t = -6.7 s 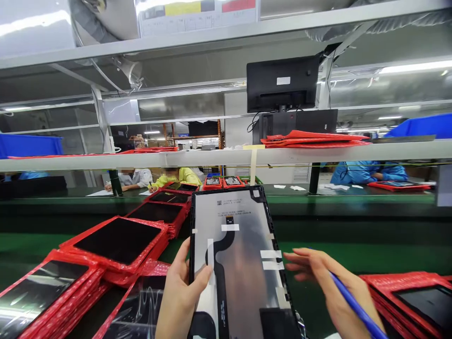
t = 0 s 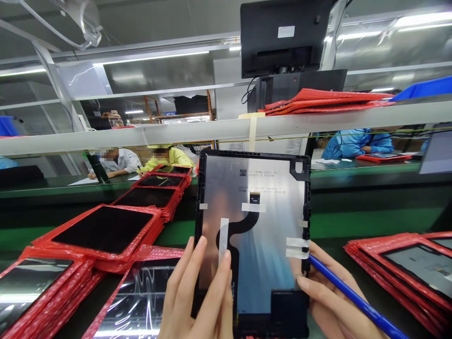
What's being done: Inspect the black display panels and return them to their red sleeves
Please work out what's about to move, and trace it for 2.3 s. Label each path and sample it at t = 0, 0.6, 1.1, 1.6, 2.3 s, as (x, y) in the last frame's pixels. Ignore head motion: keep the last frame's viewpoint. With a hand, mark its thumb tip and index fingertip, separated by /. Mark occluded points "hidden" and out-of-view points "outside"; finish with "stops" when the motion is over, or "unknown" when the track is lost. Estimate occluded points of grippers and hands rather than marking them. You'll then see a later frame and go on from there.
black display panel with silver back: (253, 243) (256, 244) (258, 245) (258, 246) (261, 251)
left hand: (212, 270)/(231, 255) (215, 272)/(226, 247) (212, 259)/(219, 252) (217, 252)/(222, 247) (222, 257)/(228, 250)
right hand: (303, 269)/(304, 240) (308, 268)/(307, 240) (307, 274)/(299, 241) (297, 270)/(284, 237) (300, 266)/(298, 236)

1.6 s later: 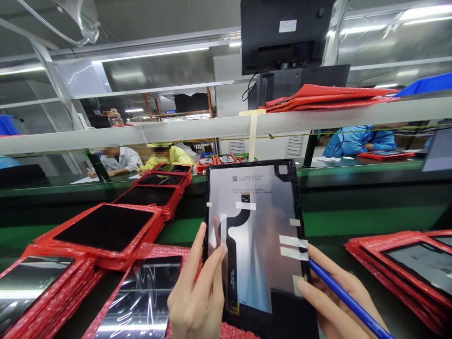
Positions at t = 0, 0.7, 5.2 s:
black display panel with silver back: (258, 245) (260, 249) outside
blue pen: (350, 299) (362, 299) outside
left hand: (216, 250)/(222, 245) (222, 256)/(228, 248) outside
right hand: (298, 269)/(285, 235) (300, 264)/(299, 235) outside

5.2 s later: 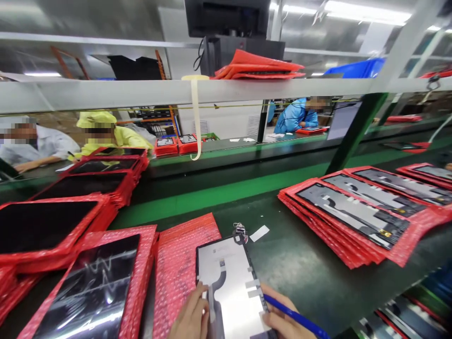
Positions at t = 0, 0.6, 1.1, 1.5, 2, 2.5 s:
left hand: (200, 309)/(209, 311) (202, 311)/(211, 307) (201, 314)/(209, 317) (201, 324)/(210, 304) (201, 313)/(208, 313) (202, 319)/(210, 307)

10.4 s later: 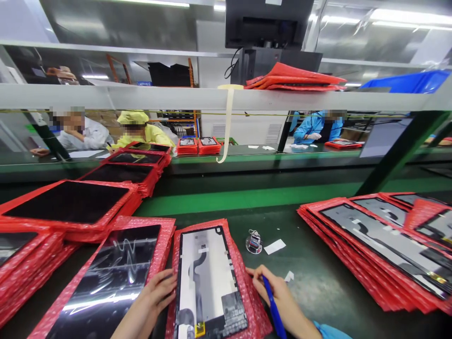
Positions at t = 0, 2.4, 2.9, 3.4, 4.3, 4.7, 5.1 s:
black display panel with silver back: (208, 281) hidden hidden (211, 226) (206, 216) stops
blue pen: (273, 306) hidden outside (332, 289) (293, 253) (302, 264) (306, 260)
right hand: (252, 278)/(257, 287) outside outside/(429, 273) (293, 244)/(278, 236) (253, 222)/(265, 255) (244, 229)/(266, 255) (245, 225)/(266, 251)

